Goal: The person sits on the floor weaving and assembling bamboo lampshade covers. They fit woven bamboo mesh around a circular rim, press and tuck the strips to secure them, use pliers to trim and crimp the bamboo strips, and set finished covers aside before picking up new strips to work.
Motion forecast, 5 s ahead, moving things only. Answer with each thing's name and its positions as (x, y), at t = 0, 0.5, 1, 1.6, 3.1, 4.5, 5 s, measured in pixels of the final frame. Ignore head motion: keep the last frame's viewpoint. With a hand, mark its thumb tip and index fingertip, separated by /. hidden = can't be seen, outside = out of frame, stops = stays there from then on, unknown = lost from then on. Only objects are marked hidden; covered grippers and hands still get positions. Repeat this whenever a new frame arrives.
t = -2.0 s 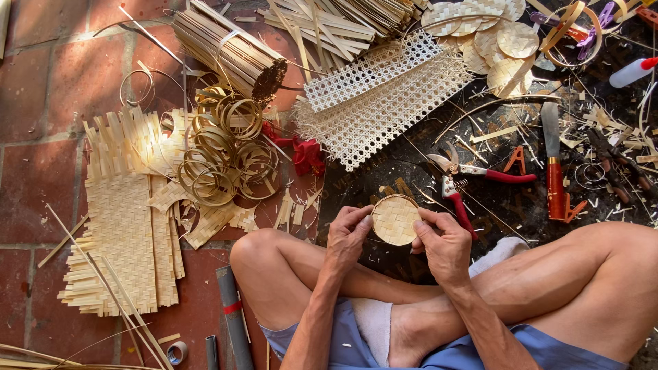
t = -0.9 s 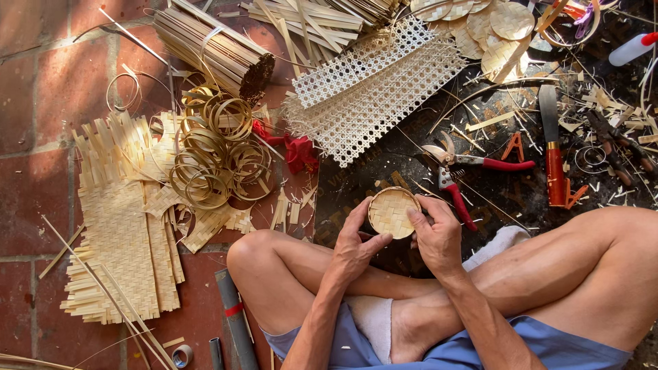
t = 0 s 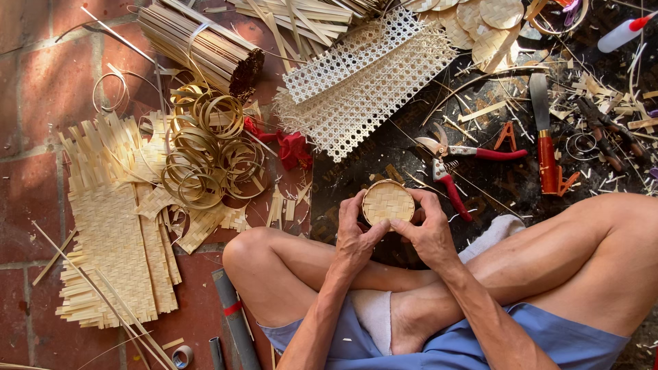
round woven bamboo cover: (389, 205) (388, 204) (389, 203) (391, 206) (393, 225) (406, 251) (405, 251)
left hand: (385, 222)/(364, 191) (385, 215)/(365, 191) (385, 210)/(366, 185) (388, 213)/(369, 191) (383, 210)/(382, 200) (395, 230)/(394, 223) (396, 253)/(385, 230)
right hand: (392, 222)/(406, 192) (394, 212)/(407, 191) (392, 208)/(403, 186) (396, 204)/(409, 185) (390, 207)/(387, 198) (406, 228)/(408, 221) (425, 244)/(423, 228)

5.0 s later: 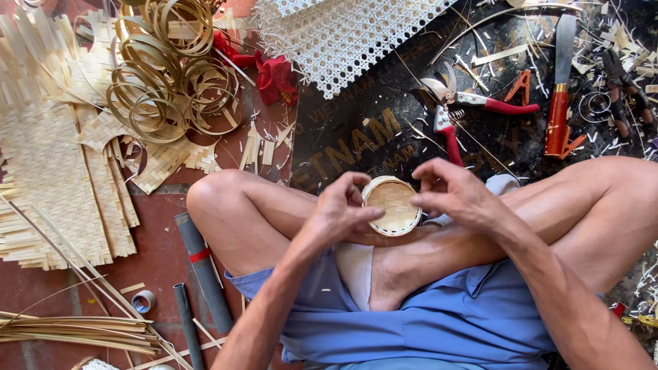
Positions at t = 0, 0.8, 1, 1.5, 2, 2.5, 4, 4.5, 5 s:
round woven bamboo cover: (392, 206) (391, 198) (387, 196) (380, 187) (370, 164) (379, 158) stops
curved bamboo strip: (496, 15) (496, 15) (496, 15) (496, 15) (499, 19) (391, 115) (369, 181) (375, 177) (286, 196)
red-handled pruning shears: (453, 109) (453, 109) (453, 109) (453, 109) (453, 109) (453, 109) (453, 109) (453, 109) (479, 125)
left hand: (381, 207)/(371, 182) (370, 206)/(368, 182) (362, 197)/(367, 177) (360, 181)/(358, 167) (343, 164)/(335, 149) (348, 111)/(364, 104) (364, 188)/(368, 187) (372, 182)/(377, 186) (369, 179)/(370, 183)
right hand: (411, 200)/(411, 183) (391, 240)/(395, 235) (378, 232)/(378, 222) (395, 176)/(399, 178) (415, 63)/(427, 54) (401, 201)/(401, 180) (572, 104)/(610, 84) (487, 125)/(529, 71) (462, 148)/(464, 139)

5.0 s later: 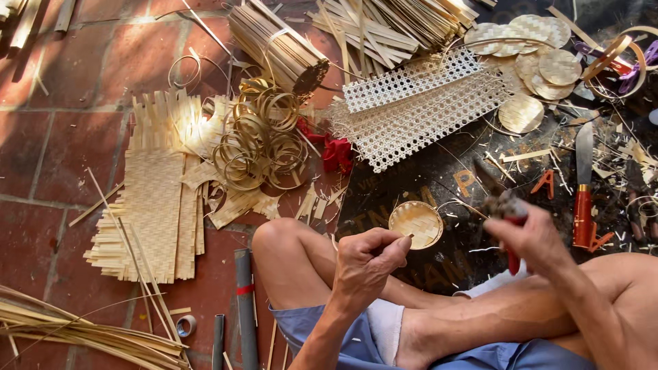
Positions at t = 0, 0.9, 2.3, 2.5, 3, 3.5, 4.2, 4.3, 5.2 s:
curved bamboo strip: (335, 244) (330, 225) (386, 227) (326, 241) (321, 247) (316, 255) (402, 264) (383, 262) (317, 252)
red-handled pruning shears: (508, 211) (454, 279) (498, 190) stops
dark metal pliers: (637, 185) (637, 185) outside (606, 177) (407, 254) (397, 290) (480, 271) (479, 267) (421, 271)
left hand: (406, 240)/(407, 245) (400, 243)/(401, 236) (384, 234)/(389, 229) (387, 238)/(390, 233) (385, 250)/(390, 245) (373, 287)/(373, 288) (331, 280)/(336, 279) (307, 264)/(312, 263) (393, 269)/(392, 265)
right hand: (494, 230)/(496, 222) (446, 292)/(440, 240) (625, 196)/(634, 186) (521, 240)/(518, 224) (422, 273)/(441, 267) (415, 316)/(430, 315) (504, 286)/(482, 312) (496, 289)/(471, 298) (435, 287)/(450, 275)

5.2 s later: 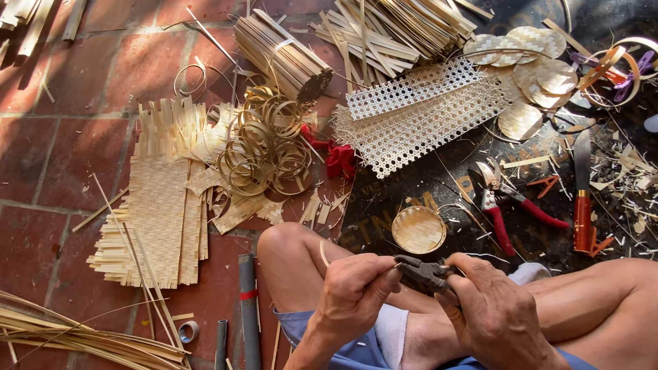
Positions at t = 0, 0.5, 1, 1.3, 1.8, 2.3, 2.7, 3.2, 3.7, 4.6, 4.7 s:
curved bamboo strip: (325, 255) (353, 250) (373, 240) (353, 235) (348, 235) (470, 253) (446, 239) (418, 212) stops
dark metal pliers: (427, 273) (424, 294) (429, 295) (518, 203) (624, 166) (627, 189) stops
left hand: (399, 272)/(397, 269) (399, 291)/(395, 296) (390, 290)/(377, 296) (342, 242)/(345, 246) (237, 241)/(264, 242) (318, 250)/(339, 248) (405, 301)/(411, 292) (406, 271)/(411, 258) (410, 270)/(413, 256) (413, 254)/(410, 254) (411, 254)/(409, 253)
right hand: (440, 291)/(454, 279) (438, 327)/(450, 331) (436, 319)/(424, 330) (525, 225)/(522, 220) (584, 205)/(606, 188) (592, 266)/(561, 249) (462, 298)/(456, 287) (434, 276)/(427, 258) stops

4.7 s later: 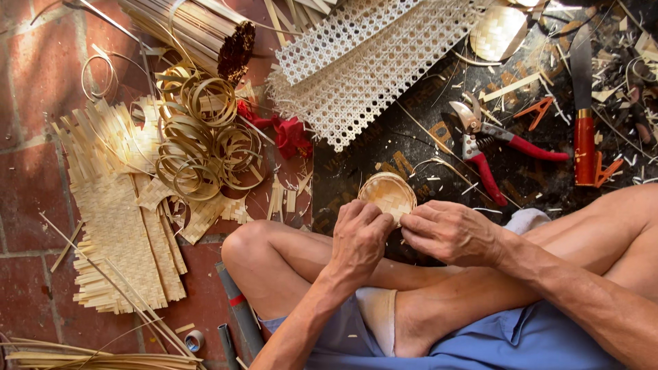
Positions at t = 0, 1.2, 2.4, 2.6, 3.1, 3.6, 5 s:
left hand: (393, 225)/(390, 225) (383, 236)/(382, 228) (385, 235)/(395, 225) (382, 235)/(393, 223) (386, 230)/(392, 219) (389, 233)/(394, 224) (373, 180)/(374, 179)
right hand: (422, 245)/(407, 230) (419, 246)/(404, 231) (410, 225)/(413, 225) (405, 227)/(407, 224) (410, 227)/(400, 213) (408, 190)/(399, 174) (403, 188)/(387, 176)

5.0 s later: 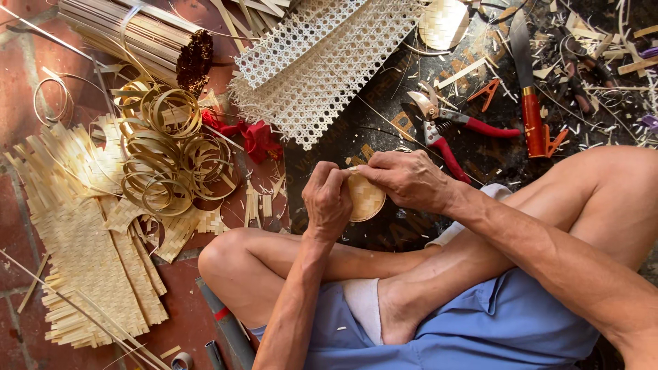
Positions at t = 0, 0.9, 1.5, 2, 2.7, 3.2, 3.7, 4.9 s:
round woven bamboo cover: (360, 194) (367, 193) (370, 196) (369, 197) (371, 202) (370, 202) (369, 203) (361, 209)
left hand: (345, 175)/(345, 174) (357, 178)/(356, 180) (363, 181)/(362, 178) (365, 187)/(365, 182) (365, 195)/(361, 190) (362, 193)/(362, 187) (363, 192)/(363, 186) (341, 201)/(340, 195)
right hand: (374, 180)/(358, 169) (385, 174)/(372, 171) (387, 179)/(379, 164) (386, 193)/(384, 173) (385, 192)/(381, 179) (385, 185)/(379, 178) (371, 194)/(366, 182) (362, 205)/(368, 204)

